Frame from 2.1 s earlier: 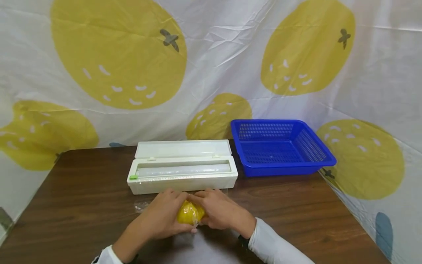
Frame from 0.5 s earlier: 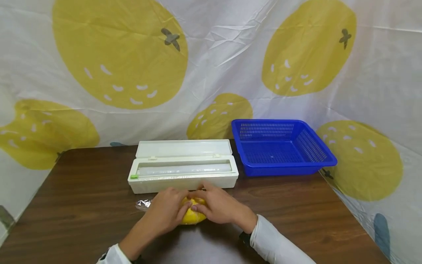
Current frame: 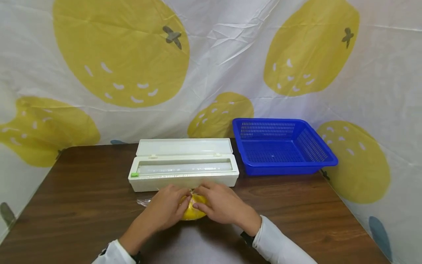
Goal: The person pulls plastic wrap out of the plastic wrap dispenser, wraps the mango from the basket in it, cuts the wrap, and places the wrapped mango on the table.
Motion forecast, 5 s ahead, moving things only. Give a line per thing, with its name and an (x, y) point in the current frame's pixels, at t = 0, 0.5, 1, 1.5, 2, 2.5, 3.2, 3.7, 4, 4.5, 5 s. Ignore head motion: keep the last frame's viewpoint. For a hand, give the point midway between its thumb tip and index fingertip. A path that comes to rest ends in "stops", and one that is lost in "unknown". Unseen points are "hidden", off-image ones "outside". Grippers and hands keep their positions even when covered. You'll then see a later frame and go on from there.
yellow mango: (193, 208) (191, 207) (191, 204) (191, 200) (188, 196) (190, 197) (190, 197) (190, 196) stops
clear plastic wrap sheet: (191, 199) (189, 200) (189, 197) (189, 193) (186, 189) (188, 190) (189, 190) stops
left hand: (190, 194) (186, 203) (188, 199) (187, 195) (186, 190) (187, 193) (185, 194) (185, 194) (184, 190) stops
right hand: (191, 194) (190, 201) (191, 197) (193, 188) (191, 194) (191, 192) (191, 190) (191, 188) (191, 187) (191, 185) (195, 182)

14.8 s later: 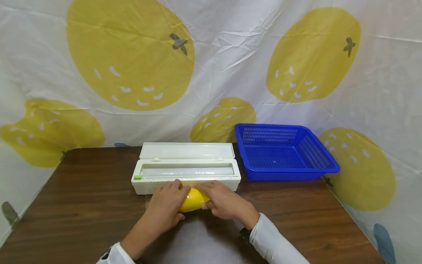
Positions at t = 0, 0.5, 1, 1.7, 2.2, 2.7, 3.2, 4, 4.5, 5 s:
left hand: (185, 198) (185, 196) (184, 193) (184, 190) (183, 188) (182, 187) (182, 188) (182, 187) (184, 188) (182, 193)

